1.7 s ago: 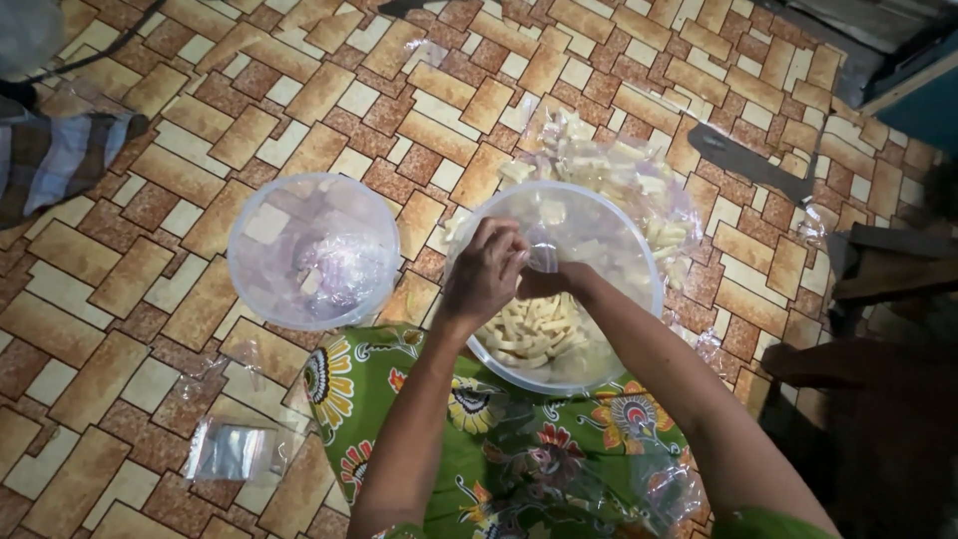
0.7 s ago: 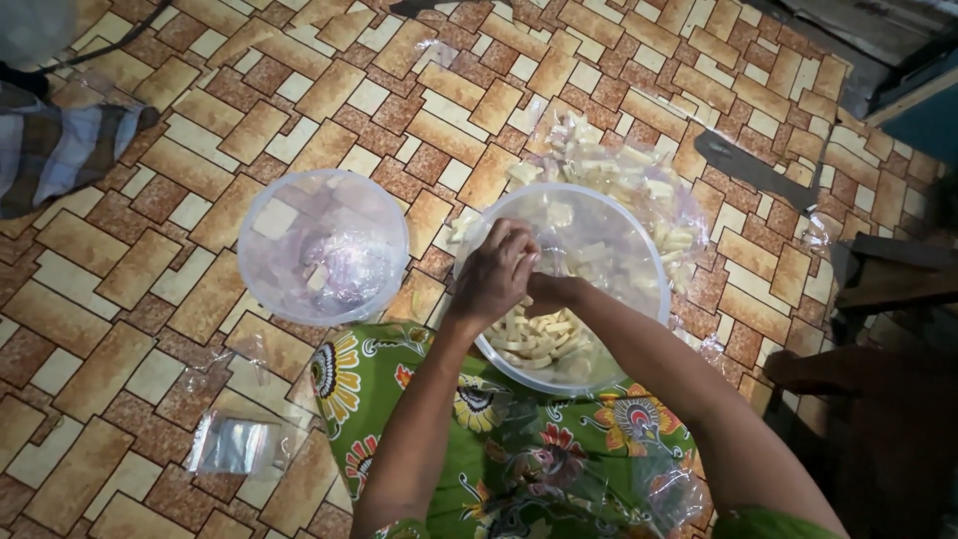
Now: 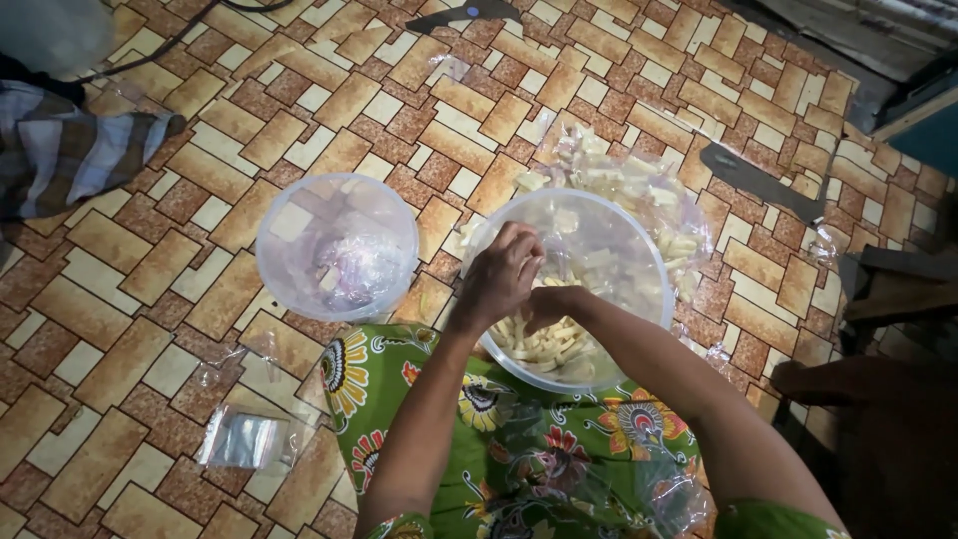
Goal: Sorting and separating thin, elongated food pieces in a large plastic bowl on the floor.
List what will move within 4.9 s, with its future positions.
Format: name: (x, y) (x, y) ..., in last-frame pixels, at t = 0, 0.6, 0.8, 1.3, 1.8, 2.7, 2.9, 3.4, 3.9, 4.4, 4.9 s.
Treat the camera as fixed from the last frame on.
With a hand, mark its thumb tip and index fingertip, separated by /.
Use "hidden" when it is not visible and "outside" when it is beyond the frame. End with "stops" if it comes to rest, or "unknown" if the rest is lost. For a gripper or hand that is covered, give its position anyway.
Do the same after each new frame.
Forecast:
small clear plastic bag: (548, 259) (548, 259) (549, 260) (541, 265) (538, 273) (543, 281) stops
pale yellow food sticks: hidden hidden hidden hidden (582, 231) (596, 238) (598, 237) (595, 247) (592, 250) (578, 260) (574, 267)
left hand: (540, 263)/(536, 260) (542, 263)/(538, 260) (542, 263)/(538, 261) (534, 250)/(532, 250) (534, 248)/(536, 248) (536, 256)/(537, 254) (536, 256)/(537, 252) (535, 253)/(535, 250) (541, 259)/(540, 257) (548, 267)/(547, 264) (557, 279)/(550, 242)
right hand: (525, 339)/(525, 321) (526, 350)/(519, 338) (531, 339)/(523, 334) (558, 296)/(553, 293) (596, 251)/(592, 235) (603, 247)/(594, 235) (607, 245)/(596, 237) (603, 254)/(594, 239) (592, 254)/(586, 240) (581, 263)/(573, 248) (574, 278)/(568, 256)

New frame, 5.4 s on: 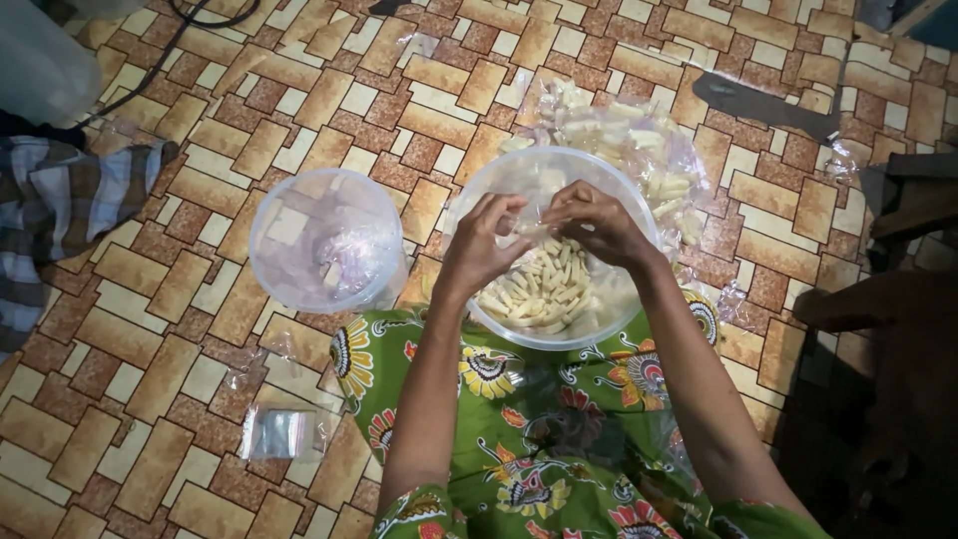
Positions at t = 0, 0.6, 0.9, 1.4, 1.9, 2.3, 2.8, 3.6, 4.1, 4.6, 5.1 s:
pale yellow food sticks: (536, 231) (517, 221) (514, 221) (519, 219) (524, 217) (530, 229) (522, 237) (521, 230) (524, 229) stops
left hand: (531, 248)/(525, 205) (521, 235)/(509, 188) (517, 229)/(503, 186) (524, 234)/(514, 192) (523, 228)/(518, 206) (521, 222)/(513, 223) (514, 220)/(514, 211) (524, 232)/(519, 211) (511, 221)/(510, 218) stops
right hand: (551, 230)/(541, 219) (528, 220)/(523, 204) (527, 237)/(523, 190) (522, 240)/(525, 222) (543, 211)/(545, 209) (548, 210)/(549, 208) (543, 219)/(541, 210) (541, 225)/(535, 175) (542, 218)/(540, 172) (535, 230)/(535, 176) (543, 224)/(538, 177)

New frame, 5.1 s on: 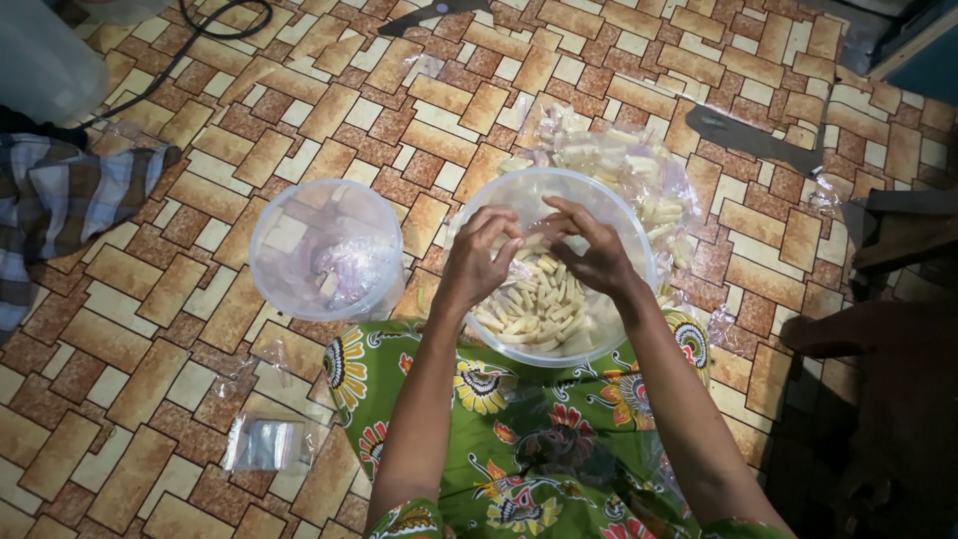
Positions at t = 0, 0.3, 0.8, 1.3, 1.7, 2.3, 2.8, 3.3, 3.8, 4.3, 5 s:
right hand: (545, 242)/(542, 197) (543, 242)/(542, 198) (565, 219)/(571, 178) (548, 289)/(547, 278) (561, 290)/(549, 282) (555, 313)/(534, 297) (561, 312)/(544, 298) (551, 318)/(539, 304) (547, 321)/(536, 308) (547, 326)/(536, 314) (551, 328)/(539, 318)

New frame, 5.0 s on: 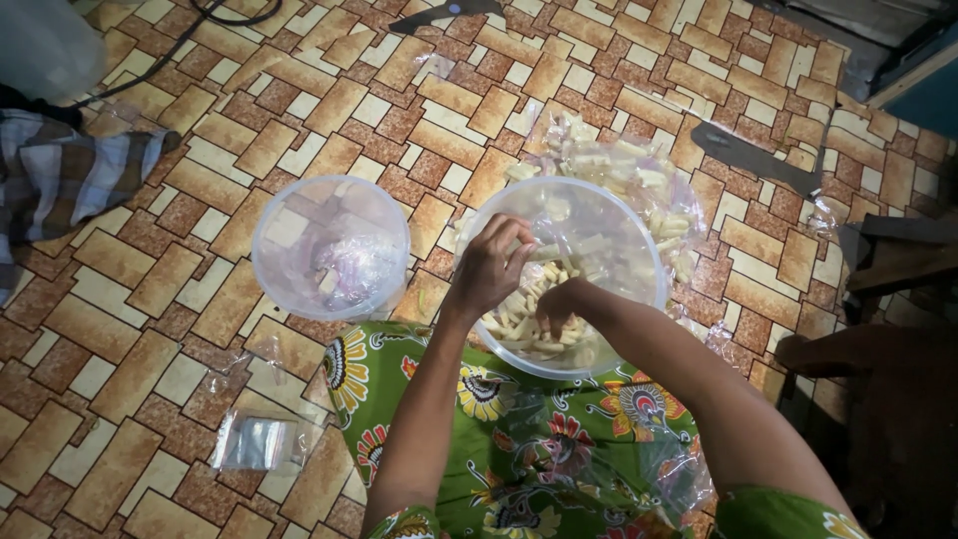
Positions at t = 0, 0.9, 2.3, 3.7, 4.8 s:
left hand: (532, 246)/(526, 247) (530, 241)/(526, 243) (538, 255)/(532, 252) (537, 259)/(535, 252) (538, 264)/(534, 261)
right hand: (553, 340)/(541, 329) (550, 265)/(542, 253) (580, 238)/(585, 222) (579, 241)/(581, 224) (582, 247)/(574, 244)

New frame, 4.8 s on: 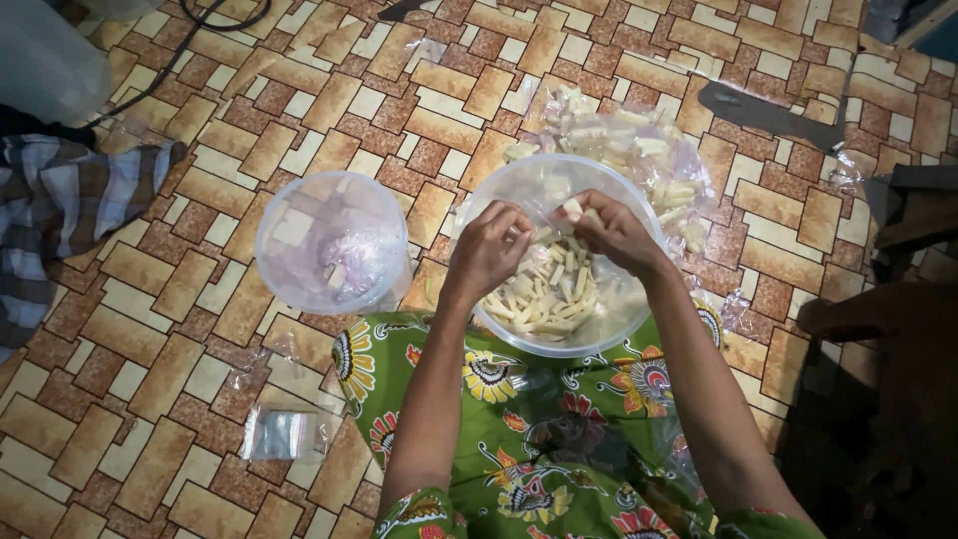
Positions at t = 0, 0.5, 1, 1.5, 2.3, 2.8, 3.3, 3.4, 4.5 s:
left hand: (529, 239)/(524, 235) (523, 233)/(522, 231) (530, 238)/(529, 235) (535, 239)/(531, 238) (518, 223)/(520, 205) (533, 234)/(527, 212) (524, 223)/(521, 220) (521, 219)/(520, 219) (517, 218)/(517, 220)
right hand: (573, 217)/(565, 215) (564, 223)/(558, 212) (565, 231)/(552, 218) (561, 237)/(556, 231) (563, 225)/(564, 222) (569, 225)/(562, 232) (572, 234)/(561, 225) (567, 232)/(554, 217) (569, 240)/(544, 215)

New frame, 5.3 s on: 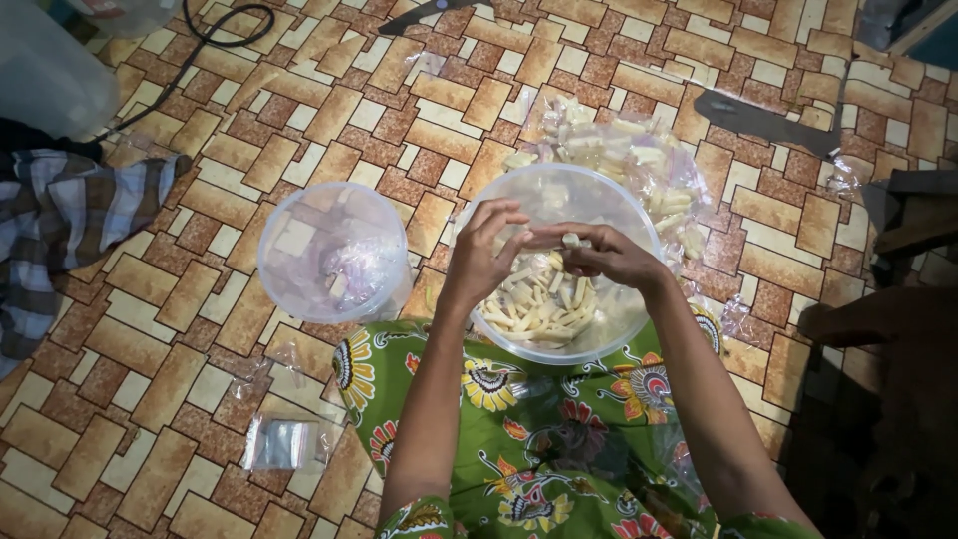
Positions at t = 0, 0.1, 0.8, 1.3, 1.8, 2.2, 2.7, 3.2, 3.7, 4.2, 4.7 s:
small clear plastic bag: (522, 246) (524, 247) (536, 267) (535, 274) (545, 282) (546, 282) (544, 282) (539, 276) (533, 253) (533, 250) (530, 246)
pale yellow food sticks: (513, 240) (512, 243) (521, 257) (521, 261) (518, 267) (516, 267) (516, 268) (519, 267) (519, 249) stops
pale yellow food sticks: (573, 240) (572, 241) (573, 251) (575, 255) (575, 254) (577, 249) (579, 251) (578, 256) (588, 227) stops
left hand: (527, 236)/(525, 224) (526, 235)/(527, 232) (532, 259)/(550, 240) (537, 267)/(550, 254) (543, 274)/(538, 272) (541, 273)/(531, 273) (542, 277)/(538, 271) (537, 282)/(531, 271) (543, 262)/(528, 238) (529, 260)/(528, 244) (520, 240)/(520, 237)
right hand: (569, 254)/(544, 233) (567, 255)/(541, 238) (536, 262)/(531, 265) (542, 268)/(534, 272) (549, 280)/(547, 275) (547, 276)/(547, 266) (548, 282)/(546, 268) (549, 291)/(545, 277) (558, 238)/(557, 238) (559, 234)/(557, 238) (571, 213)/(554, 221)

